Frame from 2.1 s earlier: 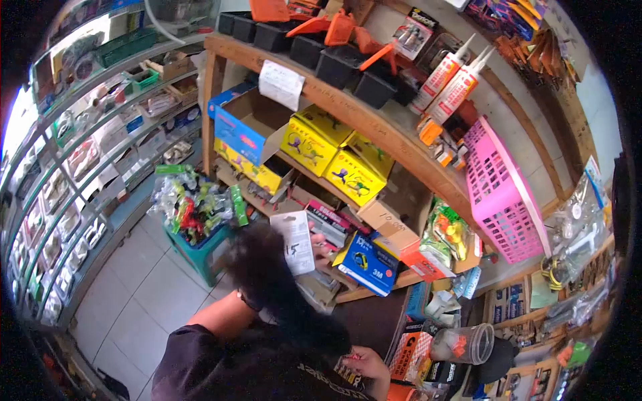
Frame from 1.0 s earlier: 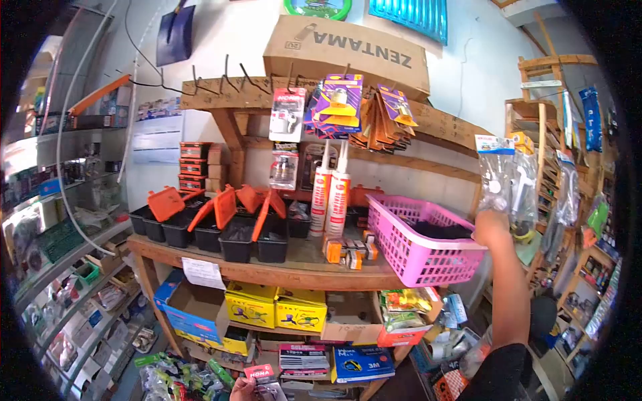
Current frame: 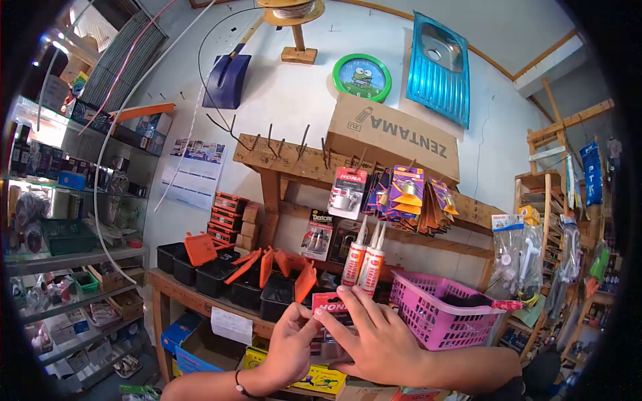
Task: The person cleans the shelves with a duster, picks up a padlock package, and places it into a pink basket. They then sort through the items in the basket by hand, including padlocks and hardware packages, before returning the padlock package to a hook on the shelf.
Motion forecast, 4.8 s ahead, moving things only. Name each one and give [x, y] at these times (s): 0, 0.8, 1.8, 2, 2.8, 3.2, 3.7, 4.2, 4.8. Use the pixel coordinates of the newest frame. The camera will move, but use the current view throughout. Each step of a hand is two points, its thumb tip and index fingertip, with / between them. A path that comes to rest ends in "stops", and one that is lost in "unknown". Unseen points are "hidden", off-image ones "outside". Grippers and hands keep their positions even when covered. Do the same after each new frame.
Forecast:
red HONA padlock package: [331, 323] [308, 282] [342, 170] [335, 187] [331, 193] [357, 198] hidden hidden hidden
left hand: [319, 313]/[315, 317] [299, 287]/[308, 282] [276, 315]/[286, 320] [269, 316]/[279, 322] [280, 338]/[289, 343] [344, 338]/[346, 341] [452, 294]/[452, 293] [455, 298]/[447, 311] [449, 304]/[447, 308]
right hand: [339, 365]/[324, 312] [322, 323]/[306, 262] [350, 197]/[358, 123] [348, 210]/[349, 144] [342, 230]/[338, 192] [375, 373]/[364, 354] [489, 307]/[495, 303] [495, 303]/[496, 298] [480, 293]/[481, 290]

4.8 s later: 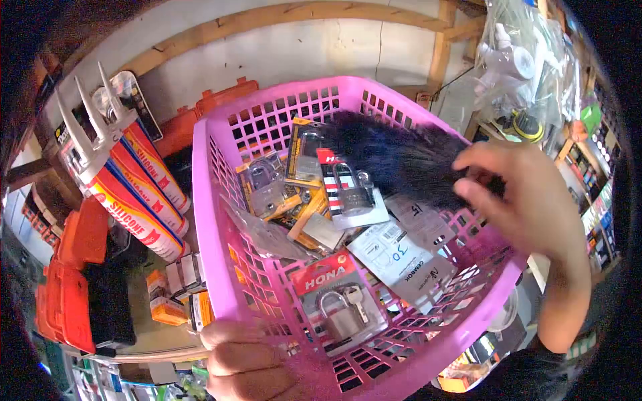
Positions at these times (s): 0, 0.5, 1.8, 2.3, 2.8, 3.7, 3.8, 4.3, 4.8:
red HONA padlock package marked 25: [266, 236] [266, 236] [266, 236] [251, 230] [278, 203] [262, 241] stops
orange and white padlock package marked 30: [403, 263] [403, 263] [403, 263] [403, 263] [403, 263] [403, 263] [400, 267] [382, 202] [380, 242]
left hand: outside/[301, 384] outside/[302, 384] outside/[305, 387] outside/[304, 388] outside/[299, 390] outside/[306, 390] outside/[308, 391] outside/[308, 395] outside/[304, 395]
right hand: [472, 192]/[473, 176] [410, 207]/[407, 192] [353, 280]/[356, 248] [288, 264]/[303, 236] [303, 198]/[303, 204] [376, 245]/[384, 229] [388, 268]/[395, 250] [415, 196]/[413, 195] [398, 207]/[397, 202]

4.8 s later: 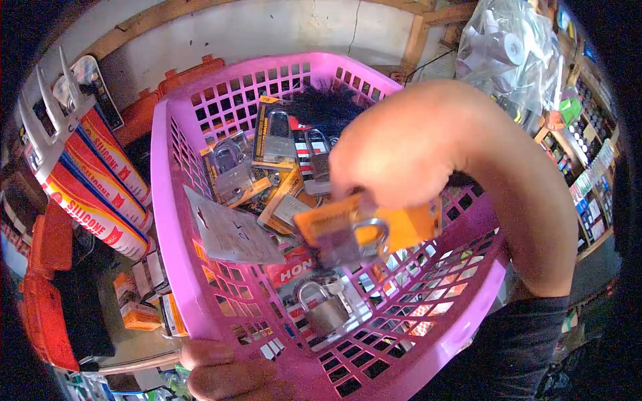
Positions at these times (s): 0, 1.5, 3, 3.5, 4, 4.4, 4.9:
black feather duster: [331, 108] [331, 108] [471, 197] [410, 369] outside outside outside
red HONA padlock package: hidden [355, 172] hidden outside outside outside hidden
orange and white padlock package marked 30: [367, 229] [331, 296] hidden hidden hidden hidden hidden
right hand: [382, 188]/[379, 183] [390, 142]/[374, 141] [512, 206]/[512, 186] [427, 399]/[430, 396] outside outside outside

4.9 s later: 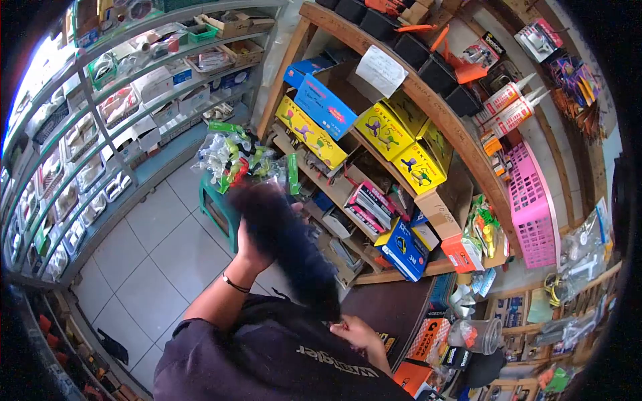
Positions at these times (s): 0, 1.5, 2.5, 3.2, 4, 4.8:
black feather duster: [291, 253] [278, 292] [328, 245] [337, 261] [369, 248] [388, 258]
red HONA padlock package: hidden [264, 223] [275, 229] [330, 207] [401, 199] [383, 225]
left hand: [243, 200]/[280, 192] [235, 210]/[278, 205] [256, 217]/[285, 216] [307, 216]/[337, 212] [394, 191]/[404, 191] [375, 215]/[385, 215]
right hand: [331, 327]/[334, 325] [344, 334]/[345, 331] [353, 325]/[359, 329] [395, 305]/[396, 306] [411, 294]/[413, 296] [407, 312]/[404, 314]

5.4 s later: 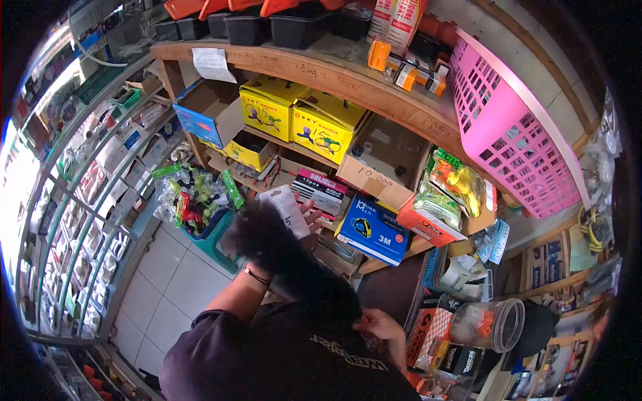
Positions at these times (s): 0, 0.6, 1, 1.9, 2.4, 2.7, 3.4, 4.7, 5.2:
black feather duster: [296, 269] [291, 270] [339, 227] [307, 258] [323, 238] [316, 248] [334, 232] [556, 131] [552, 136]
red HONA padlock package: [286, 213] [286, 220] [287, 222] [296, 220] [284, 234] [284, 233] [286, 230] [261, 250] outside
left hand: [271, 202]/[297, 192] [277, 208]/[301, 200] [267, 203]/[297, 194] [274, 206]/[306, 195] [275, 204]/[302, 190] [275, 205]/[301, 193] [273, 209]/[300, 197] [258, 235]/[274, 222] [268, 31]/outside
right hand: [352, 323]/[356, 324] [354, 325]/[355, 321] [358, 316]/[357, 313] [361, 321]/[357, 313] [364, 318]/[365, 315] [365, 319]/[368, 318] [365, 320]/[367, 319] [592, 174]/[594, 166] [302, 200]/[277, 40]

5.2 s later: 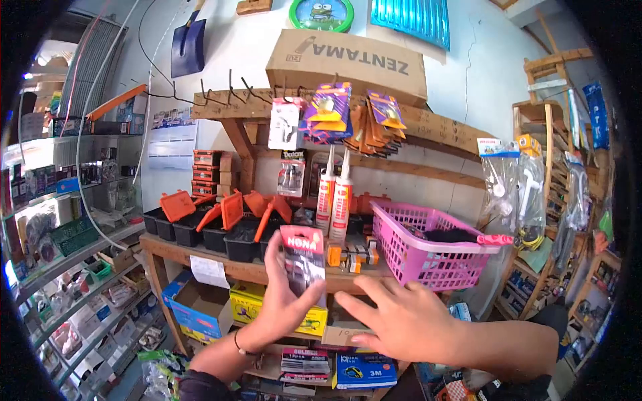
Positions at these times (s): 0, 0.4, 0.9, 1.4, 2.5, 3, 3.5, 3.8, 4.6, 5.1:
red HONA padlock package: [304, 263] [274, 114] [287, 94] [295, 100] [288, 119] [293, 124] hidden hidden hidden hidden
left hand: [321, 283]/[280, 233] [279, 133]/[260, 95] [293, 104]/[275, 72] [301, 111]/[283, 79] [299, 131]/[279, 100] [266, 168]/[260, 146] [423, 228]/[423, 224] [419, 231]/[413, 244] [417, 242]/[417, 243] [419, 242]/[417, 243]
right hand: [364, 338]/[351, 297] [314, 230]/[318, 207] [338, 161]/[369, 152] [365, 150]/[410, 141] [434, 187]/[456, 182] [446, 214]/[452, 203] [470, 237]/[470, 232] [478, 240]/[482, 237] [442, 200]/[445, 198] [465, 240]/[464, 241]

